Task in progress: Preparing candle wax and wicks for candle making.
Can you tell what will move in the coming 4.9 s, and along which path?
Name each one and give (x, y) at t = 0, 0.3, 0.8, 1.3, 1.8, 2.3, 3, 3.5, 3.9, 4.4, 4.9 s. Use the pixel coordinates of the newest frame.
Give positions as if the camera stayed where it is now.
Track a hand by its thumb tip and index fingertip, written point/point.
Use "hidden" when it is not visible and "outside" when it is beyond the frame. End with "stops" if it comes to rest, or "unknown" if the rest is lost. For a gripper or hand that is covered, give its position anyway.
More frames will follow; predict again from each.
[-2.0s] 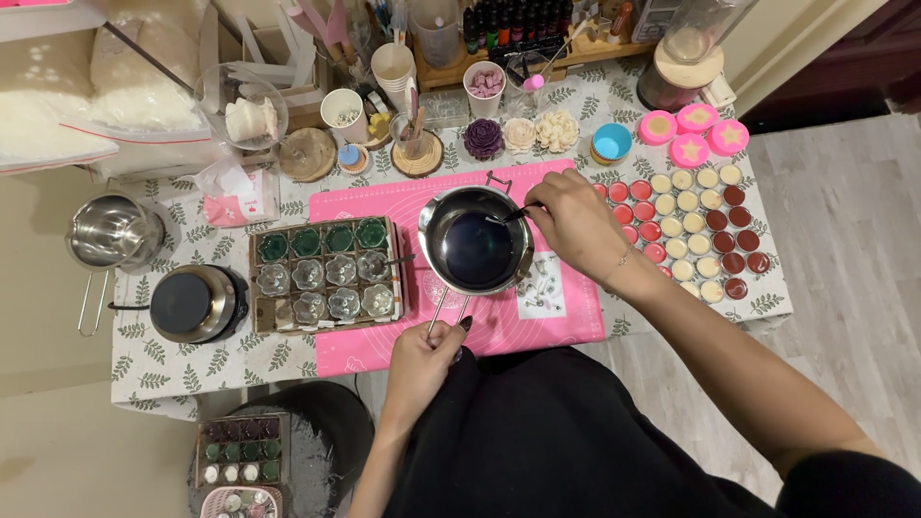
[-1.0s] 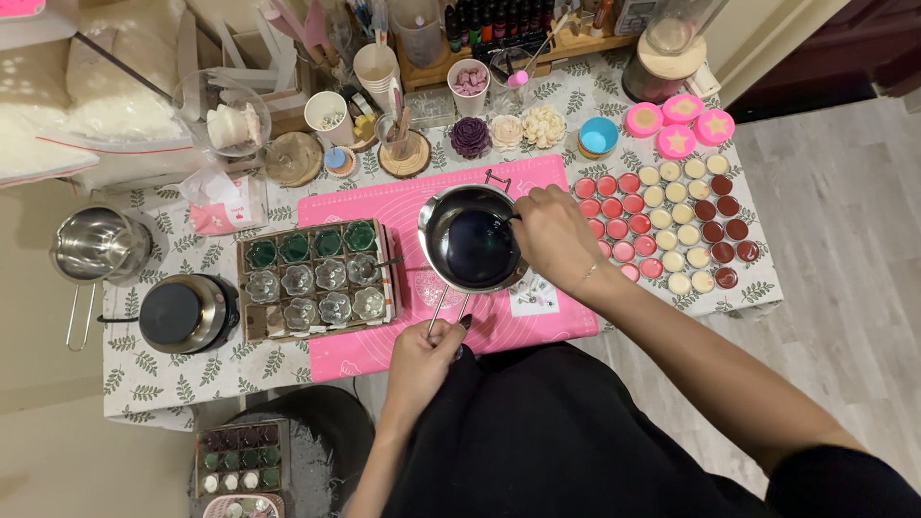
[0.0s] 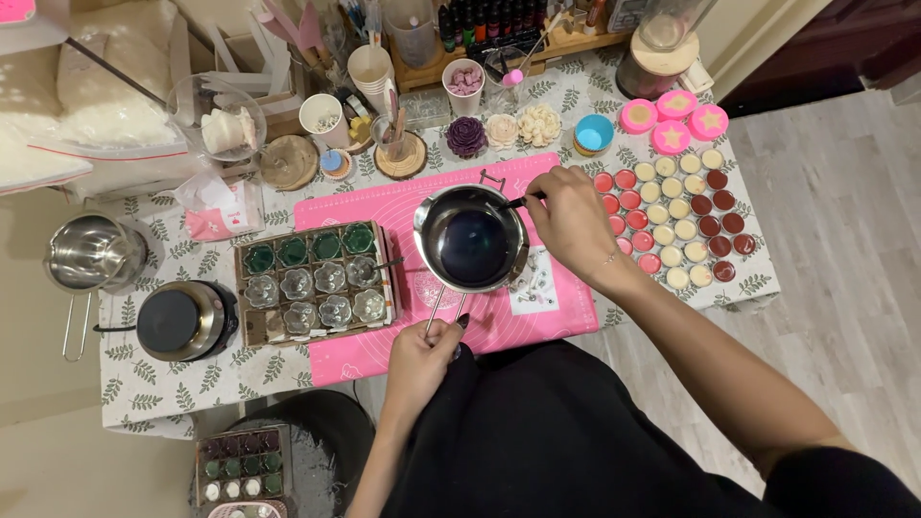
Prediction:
steel melting pot with dark wax: (471, 239) (468, 234) (472, 231) (470, 233) (471, 233) (468, 235) (455, 234) (286, 222) (83, 304) (90, 301) (97, 294)
black tweezers: (520, 201) (577, 212) (586, 294) (582, 297) (580, 291) (567, 282) (565, 288) (531, 218) (432, 206) (313, 193) (266, 201)
left hand: (457, 326)/(448, 354) (454, 322)/(442, 351) (454, 319)/(446, 348) (454, 322)/(443, 353) (456, 323)/(443, 354) (461, 324)/(454, 355) (456, 323)/(457, 351) (281, 326)/(328, 352) (103, 388)/(161, 391) (67, 379)/(127, 393) (55, 371)/(118, 388)
right hand: (532, 200)/(534, 196) (589, 213)/(593, 211) (598, 292)/(601, 291) (593, 296)/(597, 295) (587, 294)/(589, 288) (580, 288)/(580, 285) (574, 288)/(574, 280) (545, 222)/(545, 212) (444, 215)/(446, 211) (324, 209)/(331, 205) (284, 210)/(281, 214)

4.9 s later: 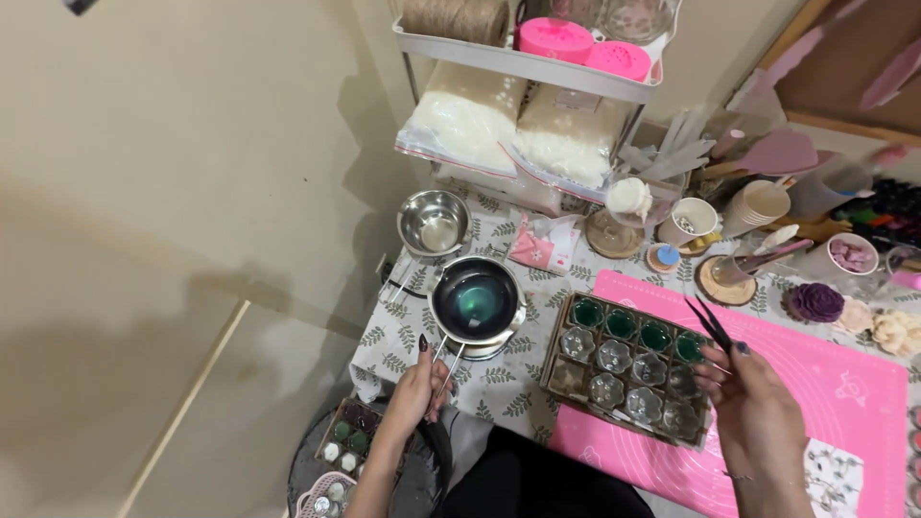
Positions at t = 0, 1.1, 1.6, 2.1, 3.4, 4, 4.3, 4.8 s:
black tweezers: (715, 331) (739, 346) (744, 358) (637, 360) (622, 394) (579, 434) (659, 438) (622, 448)
white tissue: hidden hidden (590, 195) (607, 357) (601, 391) (551, 383) (497, 344) (590, 391)
left hand: (423, 345)/(446, 386) (556, 191)/(548, 191) (563, 196)/(552, 196) (573, 327)/(575, 309) (541, 399)/(596, 396) (535, 390)/(550, 391) (492, 370)/(506, 361) (590, 419)/(601, 420)
right hand: (743, 354)/(724, 350) (773, 378)/(745, 371) (780, 395)/(751, 382) (670, 400)/(649, 379) (636, 441)/(629, 417) (601, 473)/(591, 456) (676, 480)/(675, 457) (629, 468)/(626, 442)

